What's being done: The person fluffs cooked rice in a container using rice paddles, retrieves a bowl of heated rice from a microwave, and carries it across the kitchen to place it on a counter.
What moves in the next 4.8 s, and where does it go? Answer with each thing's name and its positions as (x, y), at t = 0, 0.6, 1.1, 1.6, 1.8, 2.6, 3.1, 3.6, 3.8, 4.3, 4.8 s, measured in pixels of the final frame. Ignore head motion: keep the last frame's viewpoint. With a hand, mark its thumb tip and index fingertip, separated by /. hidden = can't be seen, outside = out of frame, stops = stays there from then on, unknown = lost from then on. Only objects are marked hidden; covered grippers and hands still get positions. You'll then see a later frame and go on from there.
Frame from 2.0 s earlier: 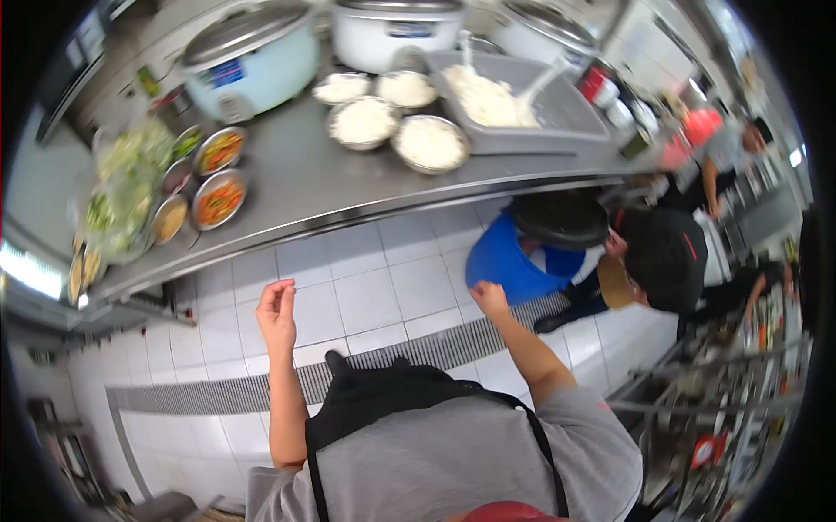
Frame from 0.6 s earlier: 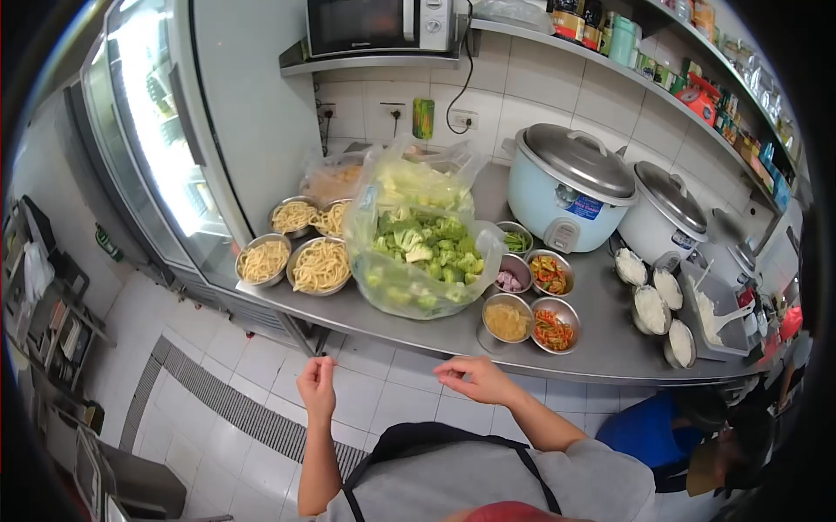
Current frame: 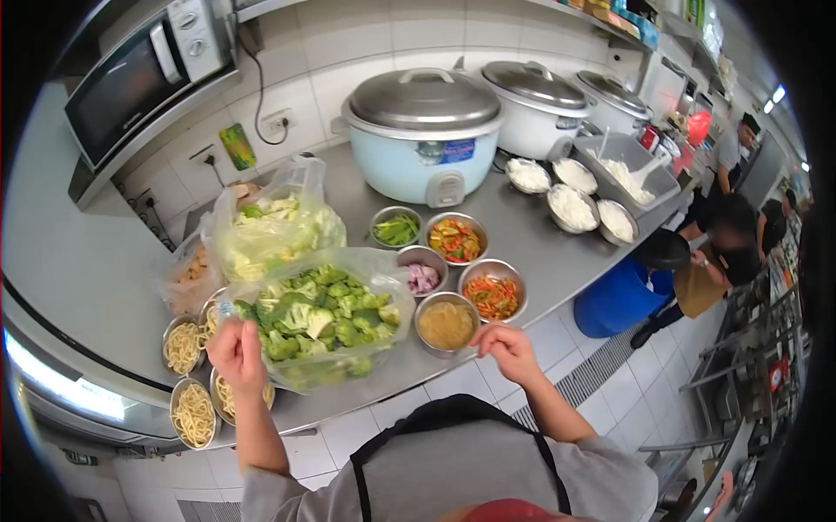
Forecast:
left hand: (251, 318)/(248, 345) (212, 124)/(195, 95) (216, 122)/(195, 88) (216, 116)/(195, 90) (216, 116)/(195, 90) (215, 115)/(193, 91) (214, 115)/(193, 90) (213, 116)/(193, 90) (211, 111)/(196, 92) (191, 64)/(191, 67) (202, 47)/(196, 55)
right hand: (485, 347)/(482, 349) (442, 328)/(439, 342) (430, 320)/(427, 333) (406, 311)/(406, 324) (418, 313)/(417, 325) (389, 306)/(393, 304) (395, 310)/(398, 308) (391, 309)/(395, 307) (393, 310)/(397, 307) (428, 295)/(432, 295) (426, 282)/(429, 284)

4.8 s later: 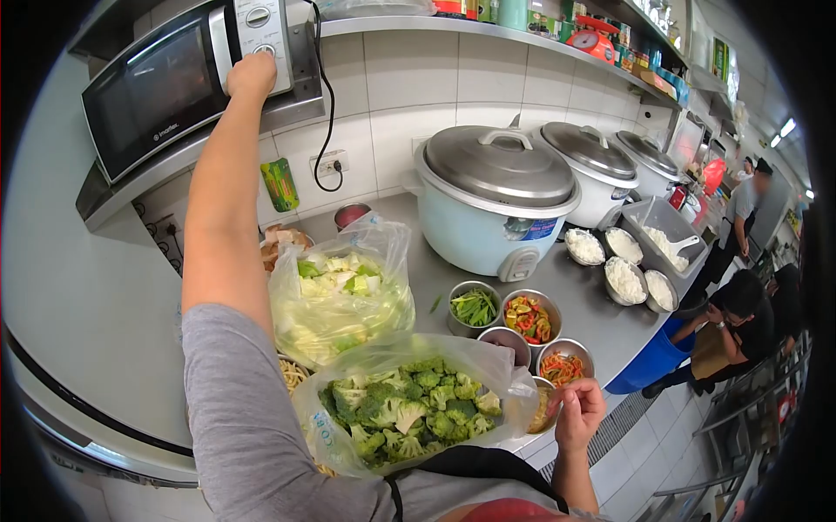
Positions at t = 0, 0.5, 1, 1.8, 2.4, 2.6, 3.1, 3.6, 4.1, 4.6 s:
black microwave door with silver handle: (161, 89) (160, 87) (129, 97) (38, 210) stops
translucent plastic dome food cover: hidden hidden (190, 80) (128, 119) (140, 100) (149, 102) (145, 103) (129, 99) (128, 105) (133, 107)
left hand: (272, 56)/(260, 66) (245, 63)/(216, 59) (160, 95)/(144, 117) (121, 162)/(116, 150) (152, 121)/(141, 103) (153, 114)/(139, 104) (148, 108)/(139, 96) (131, 95)/(136, 77) (129, 90)/(139, 71) (128, 84)/(137, 70)
right hand: (569, 391)/(568, 391) (568, 386)/(568, 386) (548, 336)/(550, 334) (182, 100)/(190, 89) (179, 57)/(183, 55) (175, 82)/(178, 82) (166, 64)/(182, 56) (174, 94)/(165, 89) (161, 108)/(169, 91) (141, 113)/(173, 77)

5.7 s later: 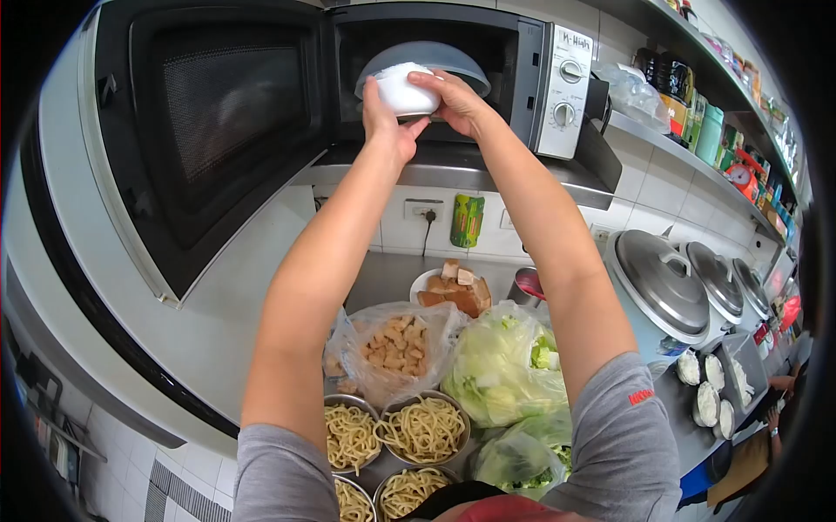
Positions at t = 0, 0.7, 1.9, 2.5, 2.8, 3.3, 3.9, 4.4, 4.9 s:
black microwave door with silver handle: (212, 124) (212, 124) (212, 124) (212, 124) (211, 149) (439, 75) hidden hidden hidden
white bowl of rice: (406, 90) (381, 106) (317, 415) (301, 478) (306, 479) (301, 483) (340, 413) (435, 463) outside
left hand: (369, 75)/(388, 87) (326, 91)/(362, 95) (247, 399)/(304, 379) (235, 472)/(282, 447) (275, 484)/(293, 465) (245, 479)/(282, 461) (271, 408)/(317, 391) (358, 463)/(401, 433) outside/(622, 491)
right hand: (412, 73)/(408, 74) (426, 120)/(411, 103) (471, 125)/(452, 116) (124, 194)/(105, 165) (101, 237)/(100, 190) (531, 93)/(562, 64) (516, 103)/(537, 72) (469, 481)/(466, 430) (664, 512)/(635, 489)

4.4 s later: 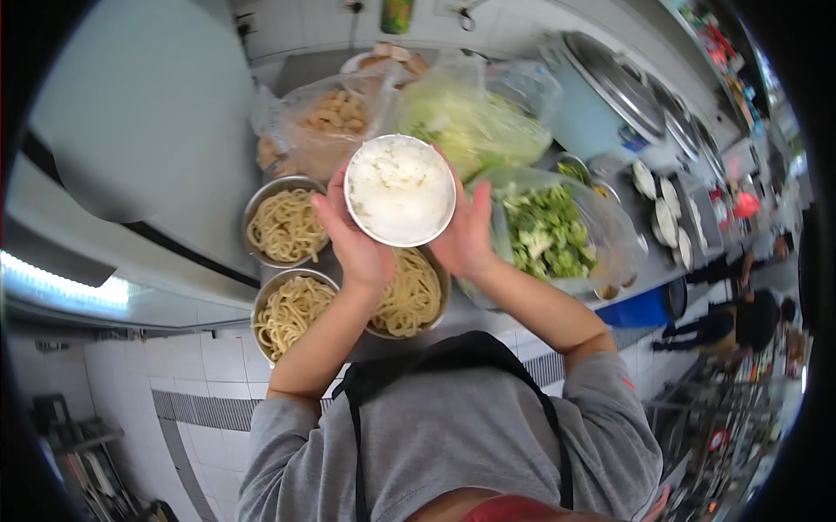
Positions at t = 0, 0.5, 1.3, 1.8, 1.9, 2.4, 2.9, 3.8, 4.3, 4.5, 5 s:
white bowl of rice: (400, 191) (616, 280) (704, 360) (722, 377) (721, 379) (735, 337) (747, 332) (751, 312) (752, 286) (749, 272) (735, 231)
left hand: (306, 200)/(353, 158) (622, 281)/(622, 235) (710, 331)/(710, 343) (729, 346)/(728, 348) (729, 344)/(728, 343) (733, 331)/(733, 320) (744, 333)/(748, 327) (753, 307)/(751, 308) (753, 283)/(751, 282) (751, 271)/(749, 269) (739, 234)/(736, 232)
right hand: (448, 190)/(428, 150) (664, 286)/(629, 248) (717, 374)/(712, 358) (725, 387)/(725, 375) (724, 387)/(724, 377) (739, 342)/(738, 334) (752, 341)/(750, 332) (753, 319)/(751, 313) (756, 286)/(753, 282) (753, 269)/(751, 267) (747, 256)/(744, 255)

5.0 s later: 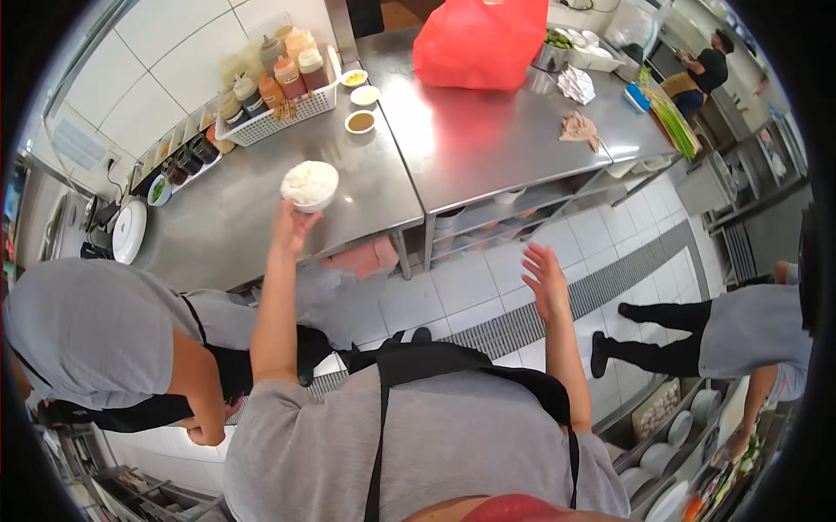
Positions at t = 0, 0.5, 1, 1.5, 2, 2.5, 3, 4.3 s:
white bowl of rice: (310, 185) (278, 168) (285, 163) (285, 163) (285, 163) (285, 163) (285, 163) hidden
small beige wiping cloth: (580, 129) (580, 129) (574, 126) (638, 136) (672, 144) (721, 172) (730, 154) (684, 84)
left hand: (291, 198)/(299, 190) (271, 176)/(274, 175) (573, 146)/(569, 138) (640, 132)/(640, 126) (667, 136)/(673, 141) (726, 166)/(724, 166) (730, 149)/(729, 146) (691, 104)/(690, 106)
right hand: (550, 249)/(531, 245) (623, 207)/(610, 207) (582, 130)/(579, 123) (645, 121)/(636, 122) (681, 156)/(682, 151) (721, 177)/(721, 171) (732, 157)/(731, 156) (687, 78)/(685, 78)

